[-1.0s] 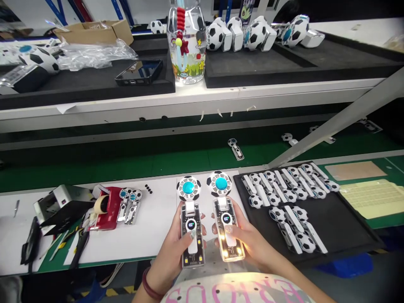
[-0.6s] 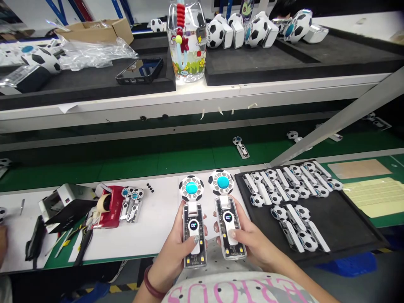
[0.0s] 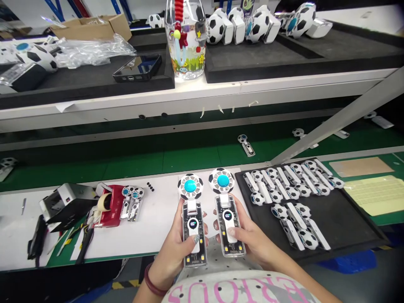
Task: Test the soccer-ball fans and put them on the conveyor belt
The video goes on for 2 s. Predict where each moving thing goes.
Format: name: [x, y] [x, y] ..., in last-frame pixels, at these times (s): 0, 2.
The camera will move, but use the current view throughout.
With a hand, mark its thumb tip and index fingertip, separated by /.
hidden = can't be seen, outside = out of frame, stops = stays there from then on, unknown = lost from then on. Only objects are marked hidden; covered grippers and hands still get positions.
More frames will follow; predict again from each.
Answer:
soccer-ball handheld fan: [193, 219] [139, 200]
soccer-ball handheld fan: [227, 212] [274, 179]
left hand: [195, 231]/[183, 198] [136, 189]/[145, 191]
right hand: [228, 228]/[227, 195] [260, 174]/[254, 169]

